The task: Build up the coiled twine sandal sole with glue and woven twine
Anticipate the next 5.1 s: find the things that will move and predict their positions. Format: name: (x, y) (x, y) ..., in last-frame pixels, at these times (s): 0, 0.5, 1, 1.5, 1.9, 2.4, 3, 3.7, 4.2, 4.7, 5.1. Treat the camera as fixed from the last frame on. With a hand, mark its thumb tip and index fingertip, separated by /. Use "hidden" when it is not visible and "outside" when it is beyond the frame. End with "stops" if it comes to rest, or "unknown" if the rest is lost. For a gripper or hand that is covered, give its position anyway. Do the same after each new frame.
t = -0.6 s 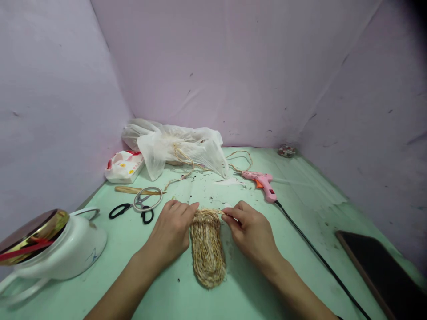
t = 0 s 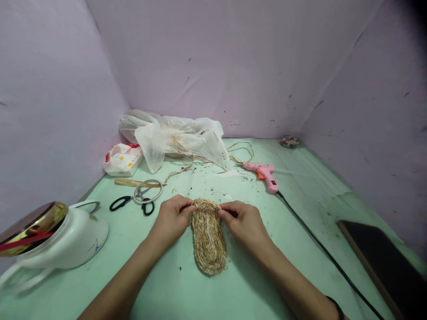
coiled twine sandal sole: (209, 239) (209, 239) (210, 239) (210, 240) (211, 241) (210, 241) (211, 243) (211, 248) (211, 246) stops
short braided twine strap: (206, 204) (206, 205) (206, 207) (204, 207) (203, 208) (204, 213) (204, 212) (205, 217) stops
left hand: (194, 208)/(197, 213) (195, 212)/(197, 220) (193, 216)/(196, 215) (196, 211)/(195, 218) (196, 209)/(195, 220) (196, 212)/(195, 220) (188, 223)/(192, 226) (191, 222)/(193, 227) (191, 224)/(196, 222) (191, 223)/(197, 221) (191, 220)/(198, 219)
right hand: (221, 210)/(215, 209) (223, 214)/(216, 211) (222, 213)/(215, 210) (218, 209)/(214, 213) (217, 210)/(214, 213) (216, 209)/(214, 213) (219, 216)/(215, 214) (221, 221)/(218, 221) (223, 221)/(217, 221) (222, 218)/(217, 217) (221, 219)/(217, 218)

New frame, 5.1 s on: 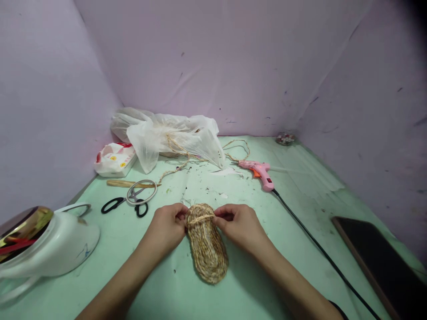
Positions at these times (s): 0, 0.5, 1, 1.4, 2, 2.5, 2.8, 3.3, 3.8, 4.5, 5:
short braided twine strap: (200, 218) (200, 216) (201, 215) (202, 214) (201, 212) (203, 210) (203, 210) (202, 208) (210, 226) (215, 255) (234, 243)
left hand: (186, 221)/(193, 220) (186, 228)/(193, 227) (186, 225)/(190, 229) (185, 224)/(190, 228) (185, 221)/(193, 218) (188, 218)/(199, 215) (186, 218)/(197, 219) (182, 206)/(190, 203) (186, 222)/(204, 213) (198, 220)/(199, 223) (126, 198)/(127, 202)
right hand: (216, 219)/(213, 218) (216, 215)/(212, 217) (216, 216)/(212, 217) (215, 217)/(212, 218) (217, 223)/(211, 223) (218, 217)/(213, 218) (218, 218)/(212, 217) (221, 218)/(215, 219) (205, 248)/(204, 200) (197, 223)/(196, 245) (211, 206)/(209, 212)

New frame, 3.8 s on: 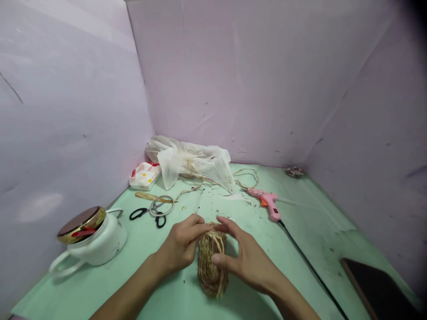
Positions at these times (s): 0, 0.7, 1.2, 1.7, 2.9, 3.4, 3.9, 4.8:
short braided twine strap: (220, 242) (221, 266) (238, 259) (238, 262) (214, 223) (216, 226) (215, 227) (214, 231)
metal ring: (161, 205) (161, 205) (163, 205) (164, 186) stops
left hand: (200, 235)/(215, 230) (210, 234)/(210, 238) (152, 208)/(151, 212) (152, 194)/(151, 189) (201, 223)/(204, 221) (203, 230)/(206, 230) (202, 232)/(206, 231) (203, 235)/(204, 233)
right hand: (214, 258)/(216, 219) (209, 236)/(207, 255) (221, 224)/(218, 230) (221, 226)/(218, 234) (231, 235)/(217, 228) (232, 235)/(227, 233) (230, 238)/(227, 235) (231, 240)/(226, 238)

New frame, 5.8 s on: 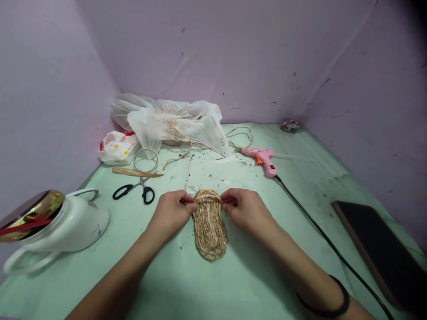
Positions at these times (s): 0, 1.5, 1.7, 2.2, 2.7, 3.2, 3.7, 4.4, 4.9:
coiled twine sandal sole: (209, 226) (195, 215) stops
short braided twine strap: (207, 198) (196, 204) (196, 204) (190, 205) (186, 203) (182, 200) (179, 199) (184, 202) (185, 202)
pink hot glue gun: (264, 156) (264, 156) (264, 156) (264, 156) (263, 156) (286, 140) (261, 218) (246, 223) (244, 224)
left hand: (197, 205)/(195, 206) (193, 206)/(202, 202) (193, 205)/(199, 207) (192, 203)/(192, 211) (192, 203)/(191, 211) (187, 199)/(187, 206) (180, 196)/(184, 202) (185, 201)/(188, 206) (186, 202)/(189, 208)
right hand: (227, 205)/(220, 200) (207, 225)/(198, 216) (206, 220)/(200, 217) (207, 221)/(201, 224) (264, 169)/(274, 177) (275, 172)/(270, 164) (250, 239)/(244, 231) (238, 237)/(237, 239) (237, 239)/(237, 242)

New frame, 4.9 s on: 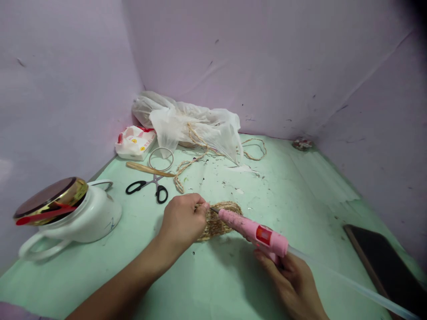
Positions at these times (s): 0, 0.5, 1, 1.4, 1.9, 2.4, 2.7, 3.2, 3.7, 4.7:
coiled twine sandal sole: (213, 222) (213, 222) (213, 222) (213, 222) (223, 231) (220, 226) (220, 226) (219, 227) (220, 227) (214, 224)
short braided twine strap: (203, 206) (203, 207) (202, 206) (208, 213) hidden hidden hidden hidden hidden hidden
pink hot glue gun: (262, 236) (264, 236) (277, 229) (295, 186) stops
left hand: (204, 206)/(206, 213) (204, 205)/(206, 212) (204, 206)/(205, 213) (211, 212)/(213, 219) (212, 247)/(217, 219) (210, 240)/(217, 222) (209, 238)/(217, 221) (211, 242)/(215, 221) (211, 242)/(214, 223) (213, 237)/(215, 224)
right hand: (257, 251)/(254, 254) (258, 251)/(256, 249) (269, 245)/(265, 238) (294, 196)/(297, 198) (228, 251)/(227, 213) (232, 245)/(222, 208) (232, 245)/(221, 206) (233, 244)/(218, 208) (232, 245)/(221, 218) (224, 243)/(213, 233)

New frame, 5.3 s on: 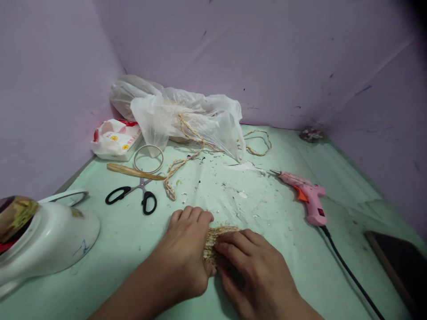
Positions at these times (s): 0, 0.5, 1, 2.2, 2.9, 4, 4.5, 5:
coiled twine sandal sole: (212, 245) (211, 248) (211, 248) (211, 248) (212, 248) (214, 250) (215, 251) (221, 242)
left hand: (209, 264)/(214, 233) (211, 262)/(212, 243) (209, 263)/(211, 245) (210, 263)/(212, 245) (211, 263)/(213, 244) (211, 266)/(212, 242) (190, 273)/(203, 223) (189, 239)/(198, 199)
right hand: (226, 268)/(213, 257) (227, 270)/(215, 256) (227, 269)/(215, 254) (228, 270)/(215, 255) (227, 269)/(214, 255) (225, 270)/(221, 250) (242, 249)/(242, 233) (245, 262)/(258, 247)

